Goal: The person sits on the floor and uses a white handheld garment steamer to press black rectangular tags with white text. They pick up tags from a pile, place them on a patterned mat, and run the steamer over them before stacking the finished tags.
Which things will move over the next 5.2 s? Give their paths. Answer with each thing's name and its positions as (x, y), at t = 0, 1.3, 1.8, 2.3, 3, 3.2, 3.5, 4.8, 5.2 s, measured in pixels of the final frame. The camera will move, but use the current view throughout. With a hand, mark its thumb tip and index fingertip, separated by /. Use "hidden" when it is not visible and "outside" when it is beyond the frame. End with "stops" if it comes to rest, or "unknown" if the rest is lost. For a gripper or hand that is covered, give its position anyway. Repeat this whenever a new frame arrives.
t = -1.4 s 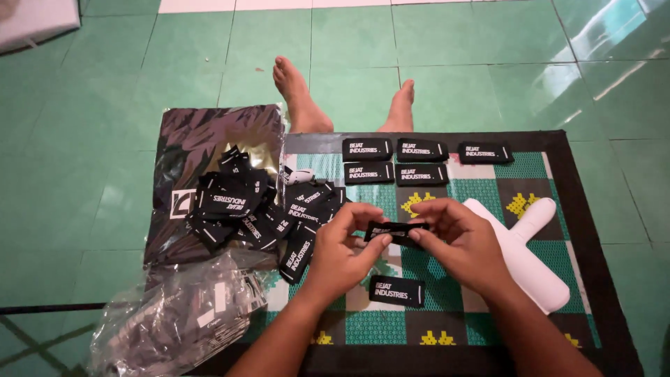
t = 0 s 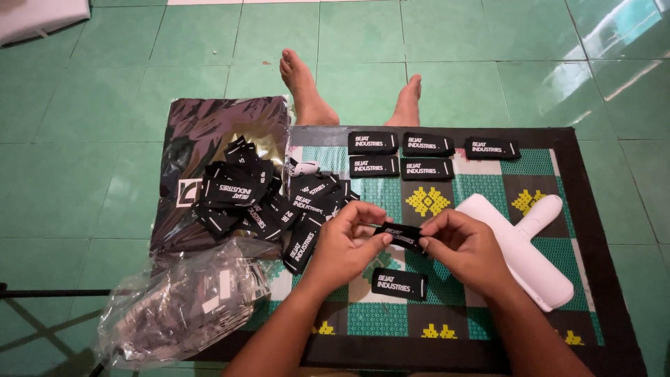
right hand: (421, 241)/(424, 232) (420, 236)/(420, 217) (420, 237)/(423, 215) (429, 245)/(430, 212) (419, 262)/(424, 217) (419, 254)/(422, 213) (417, 251)/(420, 212) (419, 244)/(419, 209) (423, 240)/(421, 203)

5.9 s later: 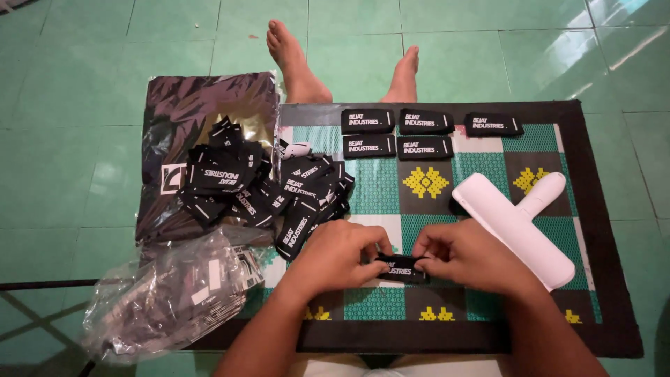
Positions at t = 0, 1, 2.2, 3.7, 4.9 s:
stack of black tags with white text: (401, 268) (399, 267) (397, 268) (401, 271) (395, 222)
left hand: (381, 268)/(381, 253) (379, 266)/(375, 251) (377, 278)/(370, 266) (377, 262)/(388, 253) (374, 226)/(384, 221)
right hand: (423, 267)/(420, 261) (420, 271)/(419, 260) (409, 284)/(409, 269) (415, 282)/(422, 244) (416, 231)/(404, 215)

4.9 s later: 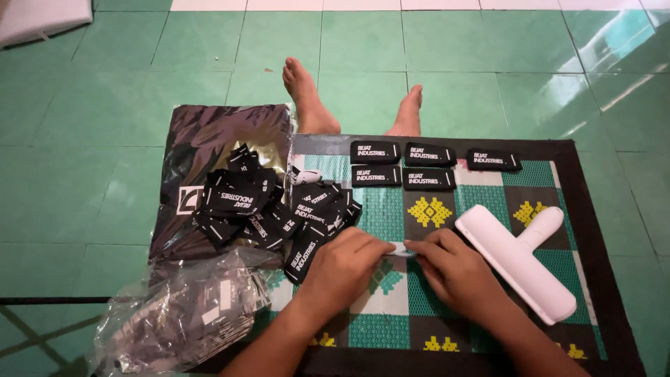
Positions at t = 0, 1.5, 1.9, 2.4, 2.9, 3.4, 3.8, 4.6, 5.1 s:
stack of black tags with white text: (400, 249) (403, 257) (406, 253) (492, 201) (488, 181) (481, 179) stops
left hand: (380, 252)/(390, 248) (386, 256)/(391, 247) (390, 253)/(392, 240) (475, 200)/(477, 188) (475, 183)/(472, 169) (472, 181)/(468, 167) (468, 190)/(472, 171) (467, 189)/(465, 179) (467, 189)/(466, 179)
right hand: (421, 258)/(409, 243) (424, 260)/(418, 250) (431, 247)/(425, 242) (513, 200)/(509, 193) (504, 182)/(502, 176) (498, 177)/(496, 171) (499, 178)/(496, 173) (498, 183)/(508, 167) (503, 188)/(503, 179)

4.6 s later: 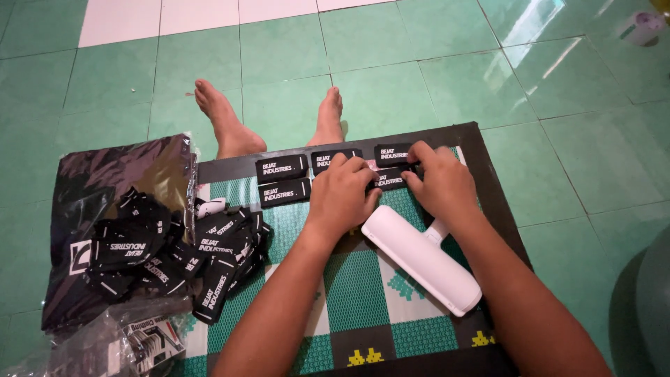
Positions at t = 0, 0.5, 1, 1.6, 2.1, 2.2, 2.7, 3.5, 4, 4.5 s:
right hand: (409, 179)/(414, 162) (414, 184)/(413, 174) (419, 183)/(416, 169) (420, 183)/(416, 166) (402, 183)/(396, 174) (398, 188)/(392, 178) (409, 186)/(404, 171) (407, 171)/(405, 166) (410, 171)/(410, 166) (416, 181)/(412, 168)

